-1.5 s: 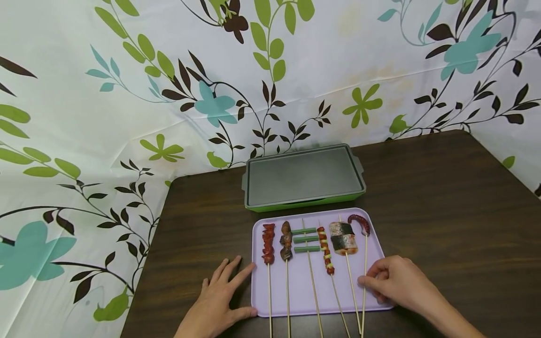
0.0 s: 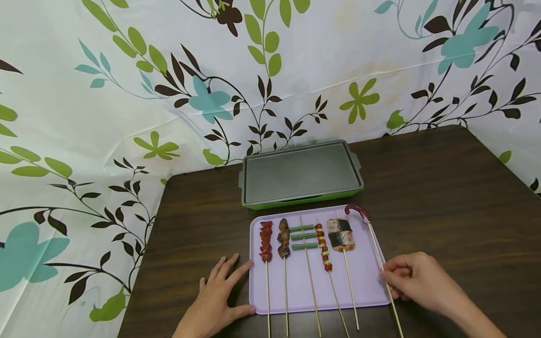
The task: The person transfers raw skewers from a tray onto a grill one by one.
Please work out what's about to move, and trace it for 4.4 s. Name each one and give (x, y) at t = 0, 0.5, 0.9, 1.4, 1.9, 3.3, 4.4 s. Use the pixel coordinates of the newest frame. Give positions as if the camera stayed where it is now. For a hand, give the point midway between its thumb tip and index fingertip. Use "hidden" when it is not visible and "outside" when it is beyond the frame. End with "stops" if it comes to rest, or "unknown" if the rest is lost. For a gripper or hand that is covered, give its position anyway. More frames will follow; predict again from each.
octopus tentacle skewer: (377, 248) (367, 214) (361, 190) (354, 184) (353, 180) stops
right hand: (381, 280) (373, 242) (366, 210) (359, 198) (359, 195) (371, 198) (355, 282)

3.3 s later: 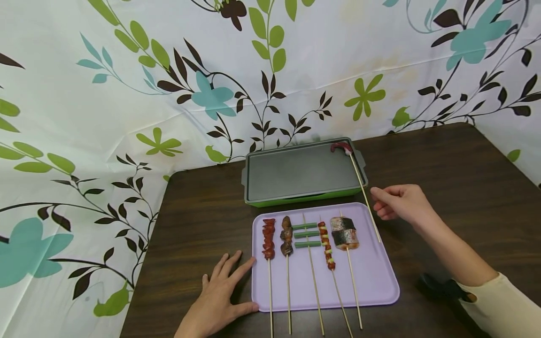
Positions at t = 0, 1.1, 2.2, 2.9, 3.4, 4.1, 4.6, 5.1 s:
seaweed-wrapped fish skewer: (348, 253) (348, 253) (351, 254) (354, 259) (353, 227) (346, 189) (346, 186) (347, 185)
right hand: (376, 196) (359, 281) (355, 289) (360, 297) (361, 263) (351, 212) (351, 206) (351, 204)

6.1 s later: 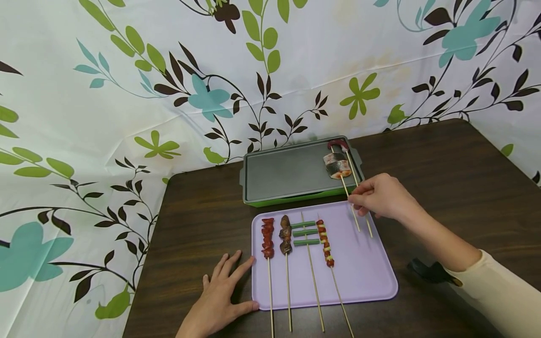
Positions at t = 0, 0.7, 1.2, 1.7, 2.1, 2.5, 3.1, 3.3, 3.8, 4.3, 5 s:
red and yellow chunk skewer: (331, 267) (331, 267) (331, 267) (331, 266) (333, 266) (337, 264) (338, 263) (338, 263) (334, 242) (333, 203) (327, 186)
right hand: (352, 201) (359, 235) (340, 284) (334, 291) (337, 291) (341, 287) (343, 289) (342, 288) (337, 264) (336, 222) (329, 198)

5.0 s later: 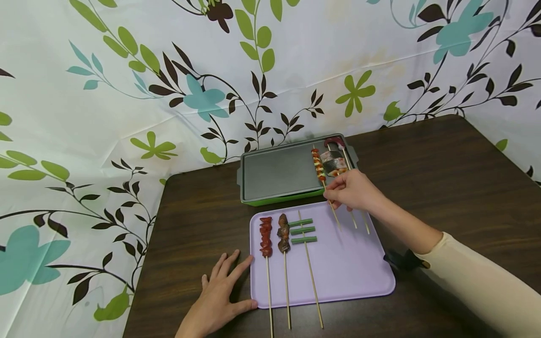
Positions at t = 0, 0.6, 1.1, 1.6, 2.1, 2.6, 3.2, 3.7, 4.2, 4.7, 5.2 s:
right hand: (325, 196) (323, 190) (323, 190) (325, 192) (329, 197) (329, 235) (314, 281) (312, 288) (316, 287) (323, 285) (318, 278)

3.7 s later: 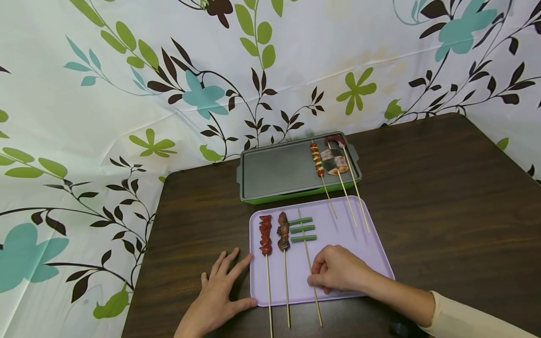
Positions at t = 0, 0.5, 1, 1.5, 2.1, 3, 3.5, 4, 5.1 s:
green vegetable skewer: (309, 254) (310, 253) (315, 253) (309, 245) (310, 197) (307, 181) stops
right hand: (311, 287) (316, 286) (322, 284) (318, 277) (313, 219) (307, 195) (308, 193) (309, 195) (323, 237)

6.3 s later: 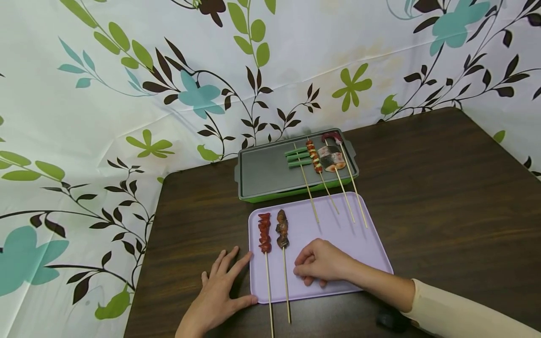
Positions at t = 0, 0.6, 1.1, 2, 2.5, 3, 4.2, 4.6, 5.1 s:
brown meat skewer: (284, 252) (284, 252) (284, 251) (291, 253) (288, 256) (281, 240) (281, 184) (282, 181) (283, 179)
right hand: (292, 275) (283, 279) (281, 281) (291, 280) (290, 285) (283, 269) (278, 198) (279, 194) (281, 192)

